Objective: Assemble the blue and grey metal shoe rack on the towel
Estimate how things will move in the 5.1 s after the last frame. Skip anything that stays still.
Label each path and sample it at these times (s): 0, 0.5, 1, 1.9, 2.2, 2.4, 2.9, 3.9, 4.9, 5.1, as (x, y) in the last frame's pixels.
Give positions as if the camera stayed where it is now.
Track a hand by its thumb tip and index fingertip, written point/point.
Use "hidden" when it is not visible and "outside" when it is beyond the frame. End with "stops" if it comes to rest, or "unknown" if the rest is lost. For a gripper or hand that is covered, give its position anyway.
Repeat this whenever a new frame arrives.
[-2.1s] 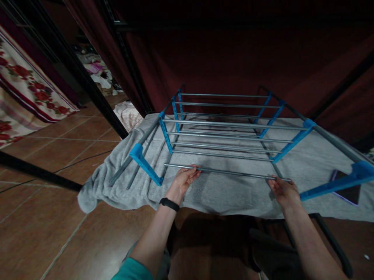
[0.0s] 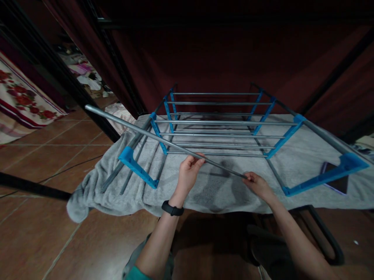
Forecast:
grey metal rod: (185, 151) (177, 142) (176, 137) (185, 116) (211, 107) (234, 109) (235, 147) (216, 169) (212, 171) (210, 172)
left hand: (205, 160)/(203, 157) (209, 163)/(208, 159) (212, 165)/(211, 160) (211, 164)/(211, 157) (203, 162)/(205, 156) (200, 162)/(202, 161) (195, 168)/(190, 169) (190, 174)/(189, 174) stops
right hand: (242, 181)/(246, 180) (234, 184)/(235, 182) (232, 185)/(232, 182) (224, 188)/(220, 184) (228, 183)/(224, 181) (232, 179)/(229, 177) (240, 173)/(238, 172) (252, 170)/(251, 166) (257, 170)/(258, 170) (261, 171)/(261, 170)

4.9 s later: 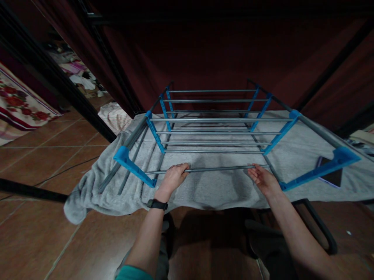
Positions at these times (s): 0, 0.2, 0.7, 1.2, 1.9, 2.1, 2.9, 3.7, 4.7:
grey metal rod: (209, 169) (208, 170) (208, 169) (208, 174) (214, 181) (216, 182) (215, 179) (212, 181) (217, 188)
left hand: (187, 174)/(189, 173) (186, 173)/(188, 172) (185, 174)/(187, 172) (186, 175)/(189, 174) (191, 183)/(193, 181) (193, 183)/(196, 180) (199, 181)/(200, 178) (197, 187)/(204, 182) (202, 191)/(204, 189)
right hand: (254, 167)/(255, 166) (258, 167)/(258, 166) (261, 168)/(263, 166) (261, 177)/(262, 176) (270, 183)/(271, 183) (273, 184)/(274, 184) (273, 184)/(273, 184) (274, 186)/(274, 184) (291, 195)/(284, 188)

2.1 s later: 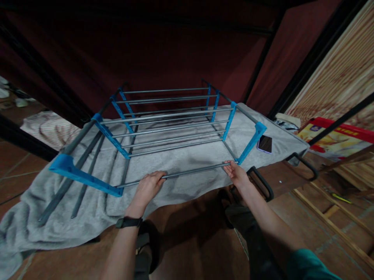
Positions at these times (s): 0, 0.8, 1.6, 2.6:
left hand: (163, 179)/(167, 177) (167, 176)/(169, 173) (166, 182)/(172, 176) (173, 184)/(175, 183)
right hand: (230, 162)/(230, 162) (230, 163)/(230, 162) (232, 164)/(231, 162) (243, 168)/(239, 164)

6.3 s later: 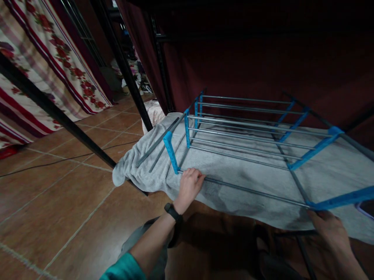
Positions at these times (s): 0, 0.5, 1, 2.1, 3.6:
blue and grey shoe rack: hidden (242, 138) (242, 136) (243, 133) (235, 133)
left hand: (203, 175)/(201, 179) (177, 176)/(181, 170) unknown

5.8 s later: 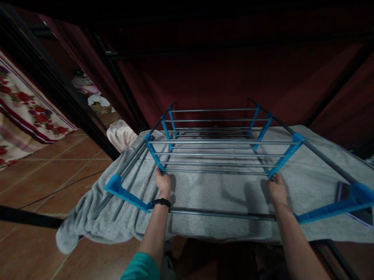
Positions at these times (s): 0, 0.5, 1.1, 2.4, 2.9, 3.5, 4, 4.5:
grey metal rod: (133, 180) (133, 180) (131, 181) (38, 272) outside outside (201, 228) (225, 190)

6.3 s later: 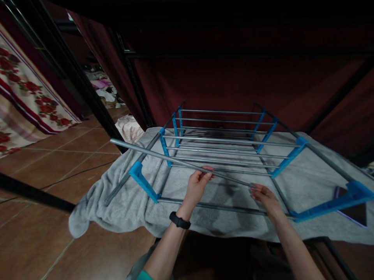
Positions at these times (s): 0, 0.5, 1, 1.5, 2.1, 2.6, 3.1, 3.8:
grey metal rod: (190, 166) (179, 153) (172, 131) (250, 142) (223, 167) (214, 176) (214, 178) (218, 181)
left hand: (212, 173)/(211, 171) (214, 175)/(215, 172) (208, 172)/(208, 166) (201, 172)/(205, 166) (189, 174)/(193, 173) (185, 179)/(193, 176) (184, 179)/(190, 177) (175, 179)/(172, 178)
right hand: (253, 191)/(254, 186) (236, 194)/(234, 190) (234, 193)/(230, 189) (242, 191)/(239, 187) (251, 187)/(248, 184) (263, 183)/(262, 181) (266, 181)/(271, 185) (272, 185)/(275, 187)

